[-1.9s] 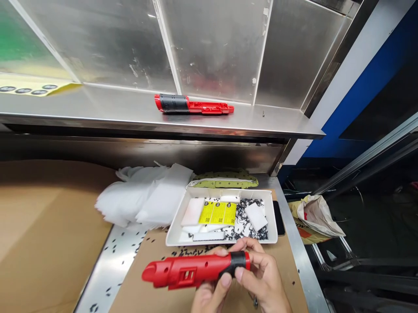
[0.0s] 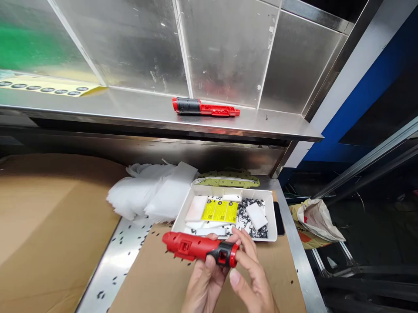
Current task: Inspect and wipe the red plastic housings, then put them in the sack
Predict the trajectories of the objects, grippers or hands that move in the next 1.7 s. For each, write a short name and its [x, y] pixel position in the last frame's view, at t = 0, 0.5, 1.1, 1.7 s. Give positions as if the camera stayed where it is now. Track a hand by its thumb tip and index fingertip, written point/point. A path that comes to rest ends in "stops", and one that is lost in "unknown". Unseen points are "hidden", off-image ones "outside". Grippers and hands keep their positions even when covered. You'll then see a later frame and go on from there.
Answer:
red plastic housing with black grip: [201, 249] [206, 245] [218, 229] [204, 252]
metal nail clippers: [254, 292] [254, 292] [254, 292] [256, 264]
left hand: [210, 254]/[212, 232] [210, 252]/[214, 234] [225, 244]/[222, 231] [200, 252]/[215, 246]
right hand: [233, 272]/[222, 253] [228, 293]/[220, 270] [258, 279]/[252, 266] [257, 273]/[259, 251]

